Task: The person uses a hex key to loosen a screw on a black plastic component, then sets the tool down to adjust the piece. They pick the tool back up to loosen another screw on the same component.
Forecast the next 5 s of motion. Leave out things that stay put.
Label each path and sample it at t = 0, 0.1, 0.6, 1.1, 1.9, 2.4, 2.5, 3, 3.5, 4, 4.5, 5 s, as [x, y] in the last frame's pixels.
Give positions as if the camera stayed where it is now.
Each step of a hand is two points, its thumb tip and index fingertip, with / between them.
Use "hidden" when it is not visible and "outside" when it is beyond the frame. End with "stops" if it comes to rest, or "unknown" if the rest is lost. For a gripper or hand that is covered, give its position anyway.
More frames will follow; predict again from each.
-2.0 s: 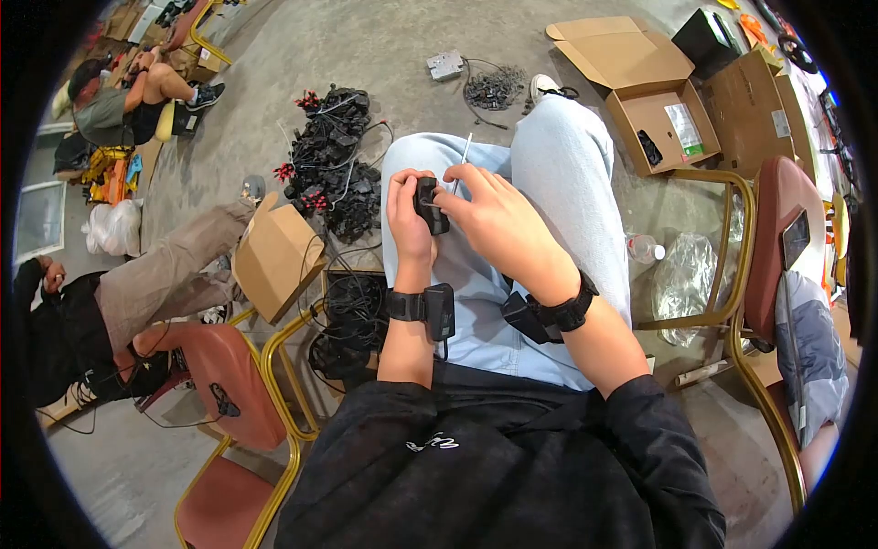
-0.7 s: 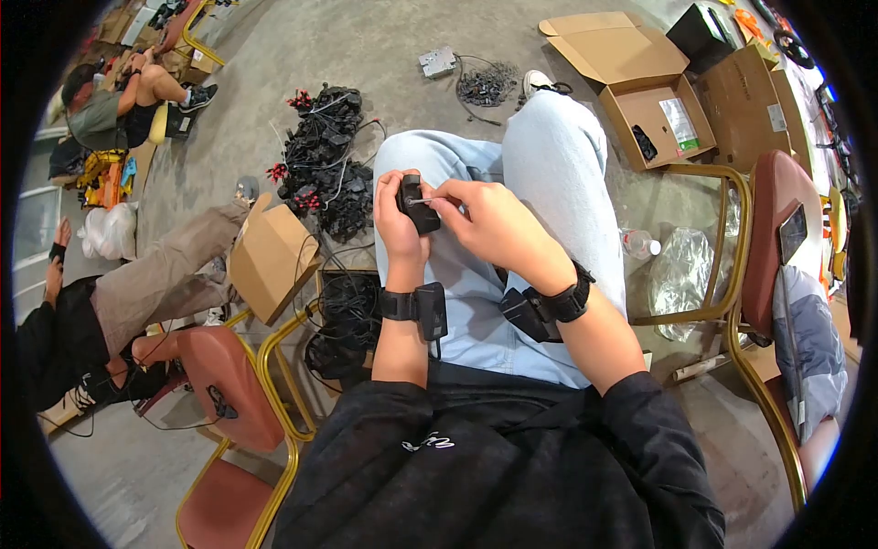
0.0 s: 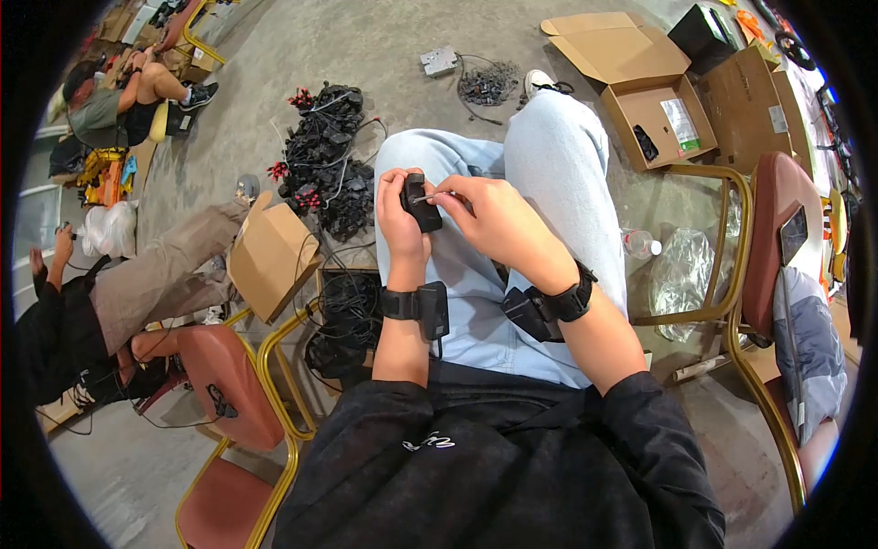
right hand: [440, 204]/[440, 200] [442, 206]/[440, 201] [446, 205]/[446, 203] [444, 200]/[441, 193] [459, 210]/[447, 197] [440, 204]/[443, 199] [440, 206]/[443, 201] [451, 207]/[446, 199] [440, 205]/[442, 198] stops

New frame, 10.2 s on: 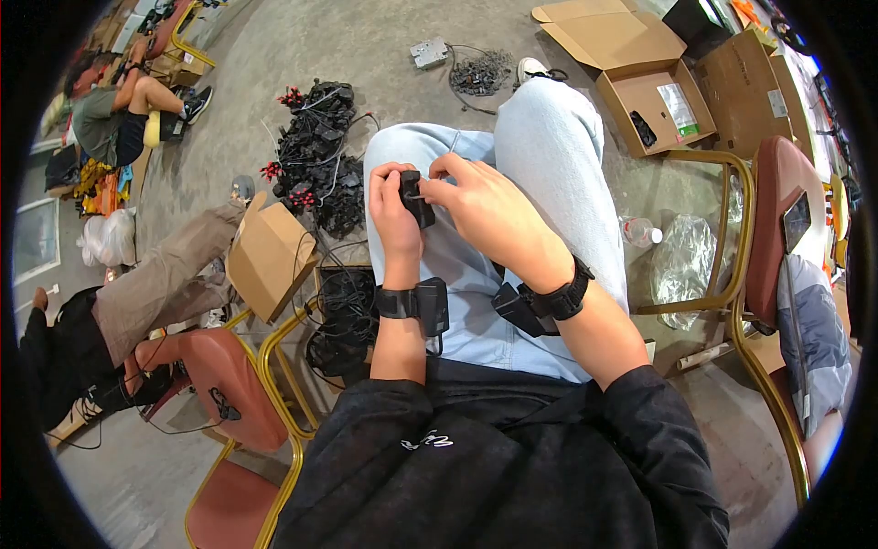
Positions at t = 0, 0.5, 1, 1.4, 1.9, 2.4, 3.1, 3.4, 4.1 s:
right hand: [443, 202]/[437, 194] [439, 204]/[438, 198] [441, 203]/[437, 198] [441, 203]/[437, 200] [432, 202]/[434, 196] [429, 203]/[430, 193] [438, 204]/[437, 199] [438, 202]/[437, 195] [425, 196]/[430, 190]

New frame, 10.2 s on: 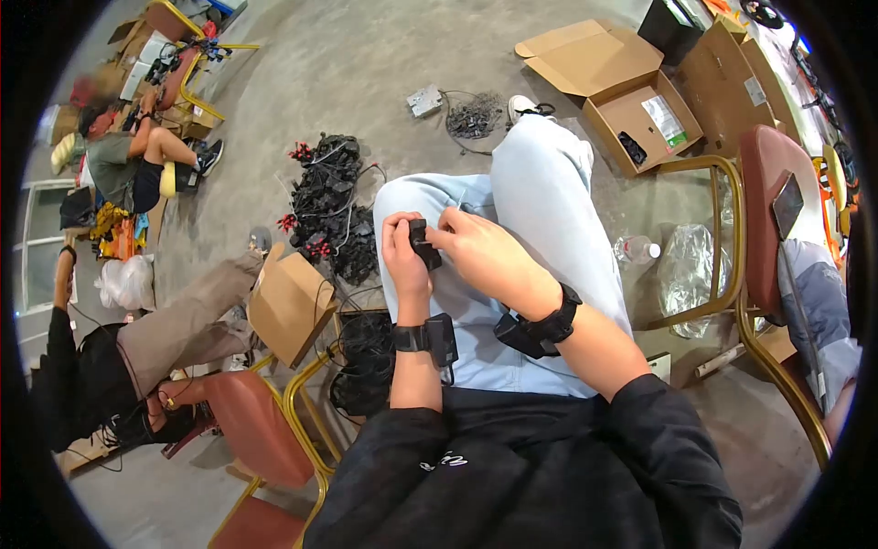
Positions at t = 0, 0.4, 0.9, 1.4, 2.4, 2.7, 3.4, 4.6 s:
left hand: [401, 221]/[409, 220] [395, 221]/[405, 220] [398, 223]/[408, 221] [399, 220]/[408, 218] [397, 221]/[408, 218] [394, 220]/[403, 221] [391, 219]/[399, 219] [381, 225]/[401, 224]
right hand: [448, 246]/[441, 241] [439, 247]/[438, 243] [443, 247]/[440, 242] [439, 245]/[433, 235] [433, 249]/[429, 239] [431, 249]/[429, 240] [429, 251]/[425, 239] [436, 245]/[433, 240]

